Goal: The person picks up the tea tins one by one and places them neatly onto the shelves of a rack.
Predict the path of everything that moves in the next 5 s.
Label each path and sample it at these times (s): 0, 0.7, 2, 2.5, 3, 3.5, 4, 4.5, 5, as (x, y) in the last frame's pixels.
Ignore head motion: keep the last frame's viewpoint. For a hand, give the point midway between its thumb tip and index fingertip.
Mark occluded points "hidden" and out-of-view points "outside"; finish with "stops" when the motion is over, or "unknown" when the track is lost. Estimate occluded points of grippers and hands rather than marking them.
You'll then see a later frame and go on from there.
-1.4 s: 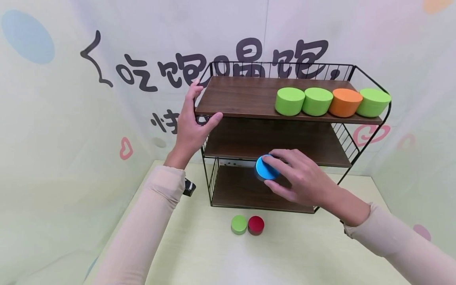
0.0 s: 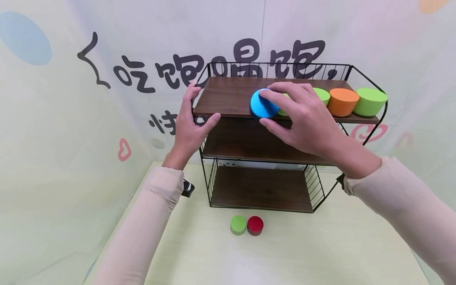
right hand: (255, 109) (252, 99) (253, 92) (259, 107) (260, 139) (253, 168) (248, 187) (248, 200) (245, 211)

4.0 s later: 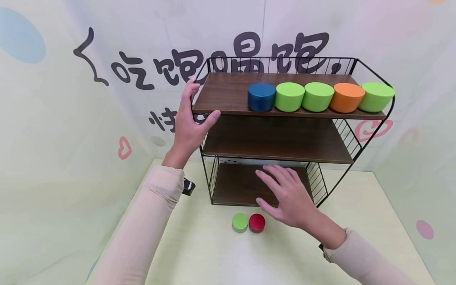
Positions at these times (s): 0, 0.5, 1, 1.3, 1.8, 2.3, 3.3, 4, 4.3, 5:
right hand: (250, 186) (249, 199) (247, 209) (247, 212) (248, 214) (249, 218) stops

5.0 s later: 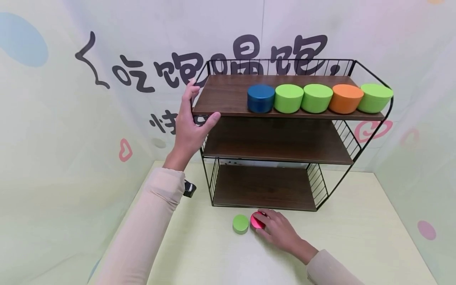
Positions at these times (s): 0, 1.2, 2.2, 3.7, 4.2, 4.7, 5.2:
red round tea tin: (259, 221) (249, 213) (244, 189) (239, 128) (236, 106) (233, 99) (234, 97)
right hand: (249, 222) (239, 216) (235, 197) (229, 135) (225, 111) (222, 105) (222, 101)

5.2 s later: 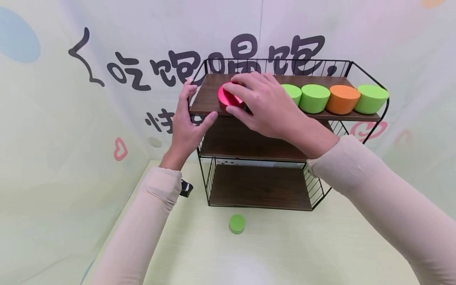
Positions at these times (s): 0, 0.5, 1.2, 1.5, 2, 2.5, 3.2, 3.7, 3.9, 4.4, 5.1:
right hand: (220, 100) (220, 97) (227, 94) (231, 124) (230, 164) (229, 177) (232, 192) (232, 202) (233, 204) (234, 211) (231, 218)

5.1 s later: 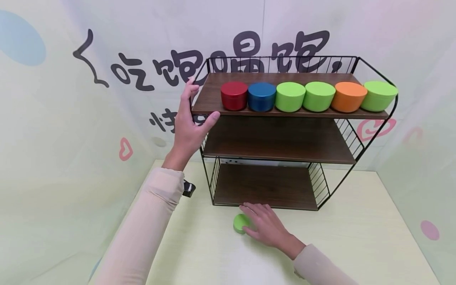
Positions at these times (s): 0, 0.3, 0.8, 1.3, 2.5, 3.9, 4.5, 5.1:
green round tea tin: (242, 223) (242, 223) (241, 223) (241, 223) (242, 221) (238, 213) (239, 208) (233, 192)
right hand: (235, 217) (235, 219) (234, 222) (232, 223) (233, 221) (230, 214) (231, 210) (225, 197)

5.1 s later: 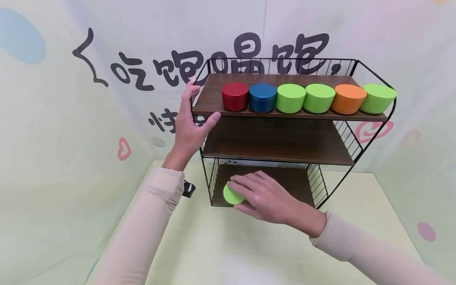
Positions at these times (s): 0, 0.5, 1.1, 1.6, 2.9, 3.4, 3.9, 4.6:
green round tea tin: (234, 192) (229, 179) (219, 158) (211, 139) (206, 90) stops
right hand: (225, 197) (220, 184) (210, 164) (202, 145) (195, 92) (196, 94) stops

